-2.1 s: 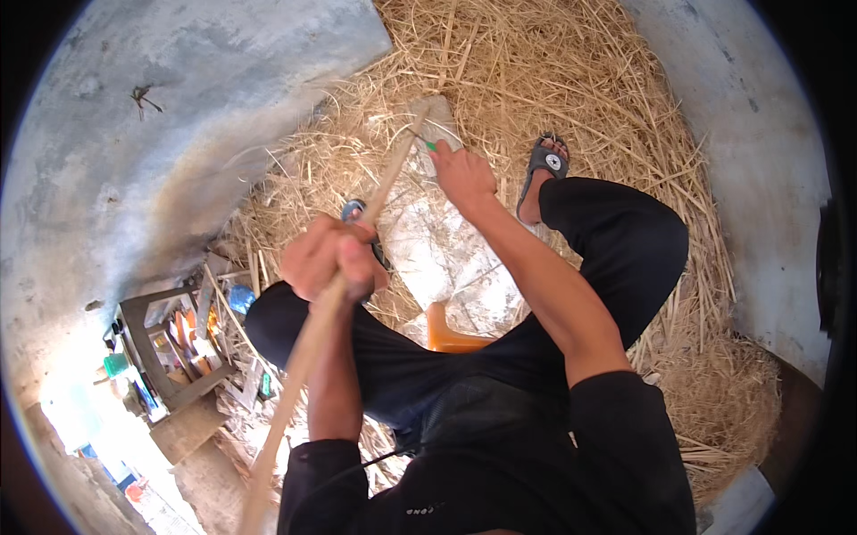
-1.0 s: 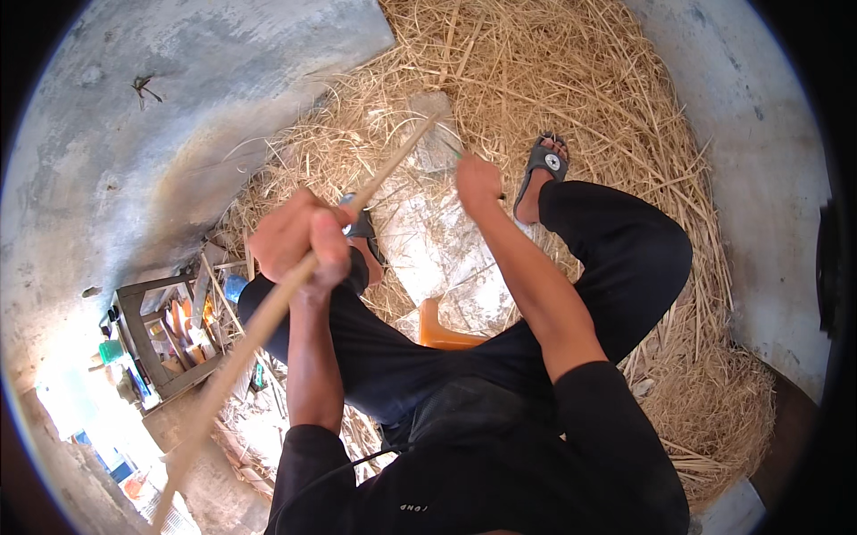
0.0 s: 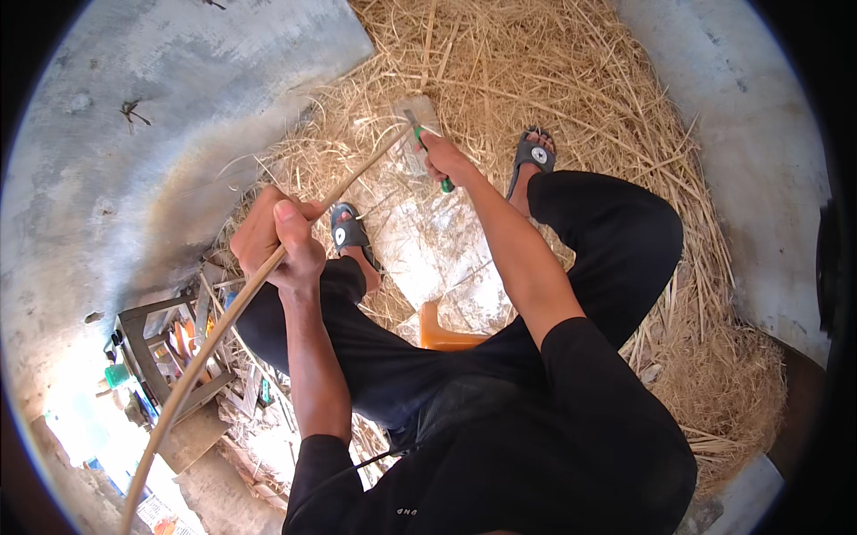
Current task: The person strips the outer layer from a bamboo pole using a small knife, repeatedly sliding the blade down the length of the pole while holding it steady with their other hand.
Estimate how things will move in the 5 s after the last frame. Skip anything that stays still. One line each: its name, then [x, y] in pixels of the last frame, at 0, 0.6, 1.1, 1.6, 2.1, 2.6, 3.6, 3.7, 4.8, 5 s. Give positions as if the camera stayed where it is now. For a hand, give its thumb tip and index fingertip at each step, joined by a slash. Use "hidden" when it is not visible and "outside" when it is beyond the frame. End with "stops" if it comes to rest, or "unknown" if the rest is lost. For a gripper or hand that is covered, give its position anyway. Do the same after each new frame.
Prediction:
long bamboo strip: [315, 215] [311, 205] [331, 205] [347, 210] [334, 206] [326, 203] [312, 201] [314, 201] [317, 204] [328, 206]
small green-handled knife: [418, 134] [417, 135] [463, 138] [435, 132] [430, 133] [423, 128] [445, 136] [448, 137] [410, 168] [445, 167]
left hand: [282, 202]/[308, 211] [274, 191]/[297, 206] [299, 195]/[323, 205] [315, 212]/[333, 220] [302, 209]/[321, 214] [284, 210]/[309, 215] [260, 207]/[290, 215] [263, 207]/[293, 217] [270, 209]/[302, 219] [285, 216]/[312, 226]
right hand: [423, 138]/[422, 149] [421, 146]/[433, 145] [461, 147]/[471, 149] [434, 139]/[447, 139] [432, 140]/[442, 141] [424, 138]/[436, 140] [441, 143]/[453, 143] [444, 142]/[456, 143] [423, 177]/[434, 181] [445, 160]/[458, 165]

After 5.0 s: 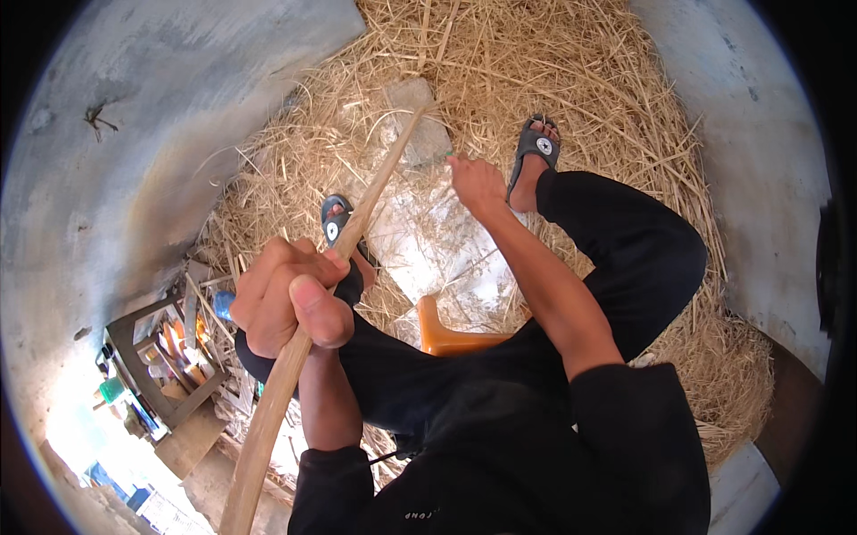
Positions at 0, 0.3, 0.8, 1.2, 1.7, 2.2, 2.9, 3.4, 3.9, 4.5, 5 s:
long bamboo strip: [341, 249] [313, 246] [319, 249] [319, 251] [322, 251] [312, 249] [299, 247] [335, 257] [307, 257] [313, 248] [344, 252]
small green-handled knife: [449, 160] [417, 166] [439, 134] [454, 131] [445, 126] [423, 129] [426, 106] [429, 155] [400, 166] [382, 219] [461, 171]
left hand: [292, 275]/[320, 268] [250, 271]/[288, 261] [278, 283]/[310, 272] [264, 279]/[298, 267] [271, 283]/[300, 272] [261, 279]/[296, 270] [249, 253]/[289, 252] [295, 266]/[327, 273] [271, 267]/[307, 265] [263, 258]/[303, 256] [309, 267]/[334, 260]
right hand: [449, 154]/[461, 159] [427, 171]/[436, 176] [438, 138]/[453, 147] [454, 126]/[463, 132] [442, 124]/[456, 128] [426, 135]/[438, 142] [435, 125]/[444, 133] [431, 164]/[449, 169] [416, 179]/[435, 179] [393, 231]/[416, 231] [458, 169]/[476, 172]

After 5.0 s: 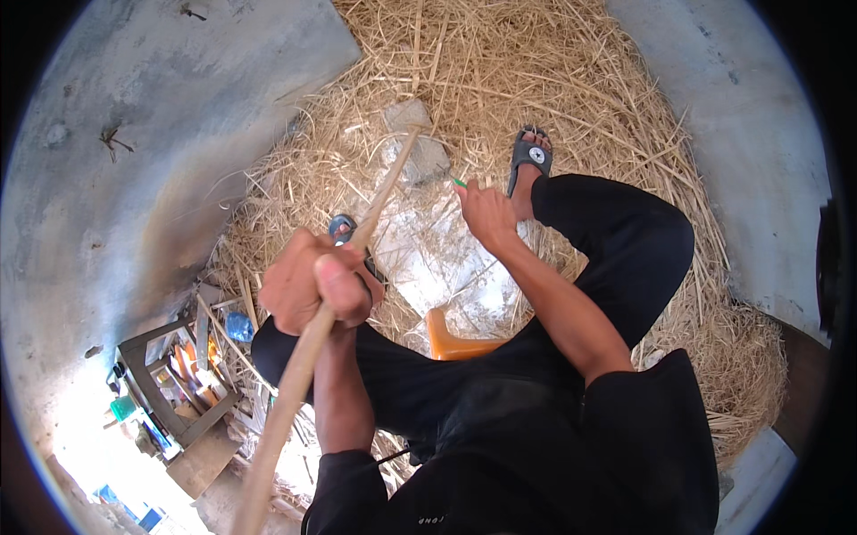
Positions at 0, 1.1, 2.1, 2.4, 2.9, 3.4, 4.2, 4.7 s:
long bamboo strip: [355, 247] [331, 246] [385, 255] [337, 242] [359, 255] [369, 268] [360, 264] [335, 252]
small green-handled knife: [458, 183] [402, 209] [458, 168] [403, 205] [449, 171] [415, 207] [422, 220] [433, 184]
left hand: [325, 258]/[346, 258] [291, 247]/[320, 253] [368, 255]/[380, 270] [295, 246]/[325, 246] [344, 262]/[357, 268] [356, 273]/[361, 275] [328, 281]/[346, 282] [293, 258]/[325, 265]
right hand: [455, 181]/[472, 184] [417, 217]/[436, 216] [452, 167]/[469, 171] [411, 215]/[432, 216] [447, 177]/[453, 194] [430, 218]/[444, 220] [434, 233]/[448, 235] [443, 201]/[453, 212]

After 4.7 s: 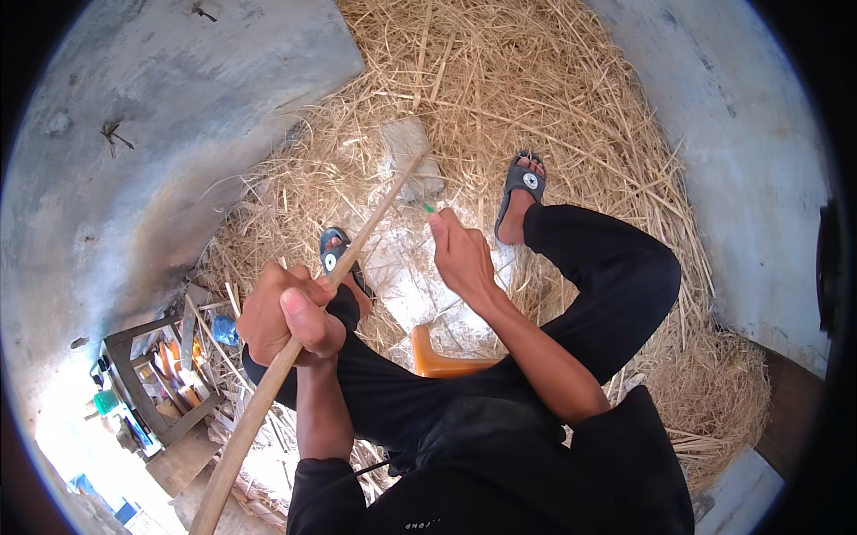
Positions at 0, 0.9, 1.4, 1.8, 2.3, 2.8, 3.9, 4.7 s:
long bamboo strip: [333, 280] [349, 292] [359, 288] [340, 276] [353, 291] [337, 276] [330, 282] [326, 285]
small green-handled knife: [427, 207] [414, 185] [422, 173] [410, 174] [432, 175] [426, 177] [427, 169] [422, 166]
left hand: [294, 284]/[323, 289] [324, 300]/[339, 298] [333, 296]/[344, 293] [300, 279]/[323, 280] [322, 304]/[336, 304] [296, 280]/[318, 283] [285, 294]/[311, 302] [286, 295]/[311, 306]
right hand: [437, 226]/[445, 235] [414, 196]/[432, 200] [422, 176]/[435, 183] [414, 181]/[429, 187] [427, 179]/[441, 182] [426, 180]/[437, 185] [425, 174]/[438, 178] [424, 169]/[436, 176]

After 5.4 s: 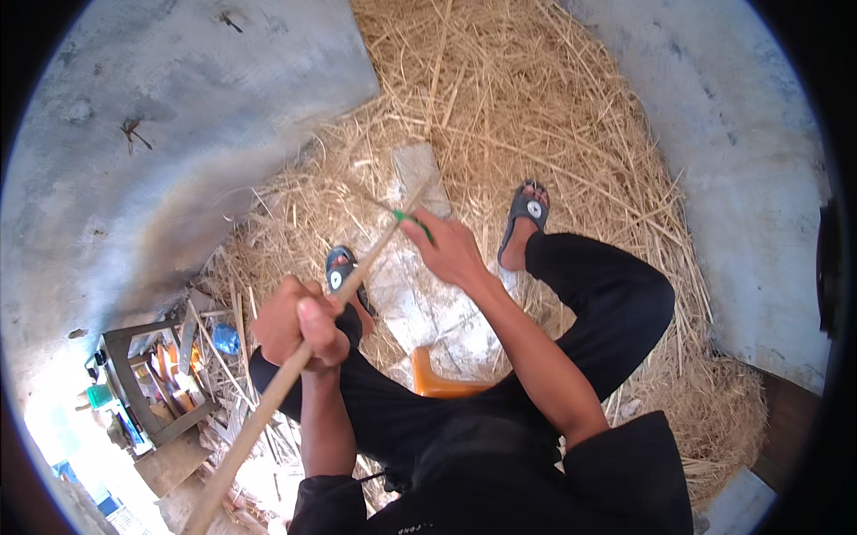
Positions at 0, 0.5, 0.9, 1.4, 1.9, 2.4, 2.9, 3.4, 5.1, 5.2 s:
long bamboo strip: [340, 297] [353, 311] [395, 322] [373, 314] [346, 304] [365, 309] [361, 304] [357, 314] [353, 302] [356, 300]
small green-handled knife: [400, 215] [407, 241] [448, 228] [441, 216] [451, 217] [438, 194] [428, 193] [437, 199] [438, 192] [435, 190]
left hand: [309, 300]/[326, 308] [353, 321]/[344, 321] [403, 338]/[377, 344] [377, 333]/[362, 334] [338, 311]/[333, 322] [355, 320]/[349, 325] [350, 316]/[341, 323] [343, 330]/[335, 330] [351, 341]/[330, 331] [358, 344]/[333, 330]
right hand: [414, 228]/[417, 226] [411, 253]/[431, 252] [444, 231]/[461, 236] [439, 223]/[454, 229] [457, 222]/[459, 228] [436, 199]/[450, 204] [430, 199]/[442, 204] [436, 199]/[439, 206] [438, 192]/[447, 200] [437, 191]/[446, 199]

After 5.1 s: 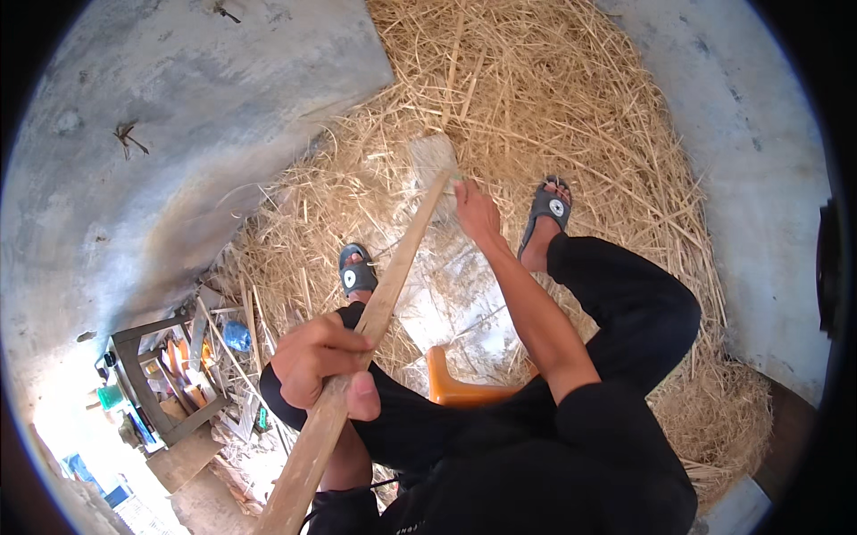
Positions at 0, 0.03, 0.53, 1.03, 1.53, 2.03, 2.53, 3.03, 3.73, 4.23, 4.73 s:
long bamboo strip: [371, 328] [374, 326] [388, 326] [403, 338] [420, 331] [411, 359] [401, 350] [407, 359] [399, 337] [376, 328] [398, 350]
small green-handled knife: [457, 185] [454, 183] [429, 226] [450, 224] [459, 200] [465, 197] [455, 220] [450, 209] [446, 197] [475, 217] [433, 253]
left hand: [370, 374]/[346, 357] [378, 376]/[349, 358] [384, 372]/[383, 362] [409, 380]/[395, 371] [429, 371]/[405, 367] [412, 505]/[386, 454] [382, 450]/[374, 414] [413, 468]/[392, 428] [379, 431]/[367, 397] [346, 434]/[348, 401] [396, 496]/[392, 401]
right hand: [457, 185]/[466, 193] [457, 185]/[465, 193] [432, 244]/[452, 242] [458, 239]/[475, 239] [466, 210]/[481, 216] [464, 208]/[478, 214] [450, 228]/[465, 232] [447, 217]/[461, 220] [447, 203]/[458, 209] [470, 217]/[480, 218] [451, 258]/[465, 256]

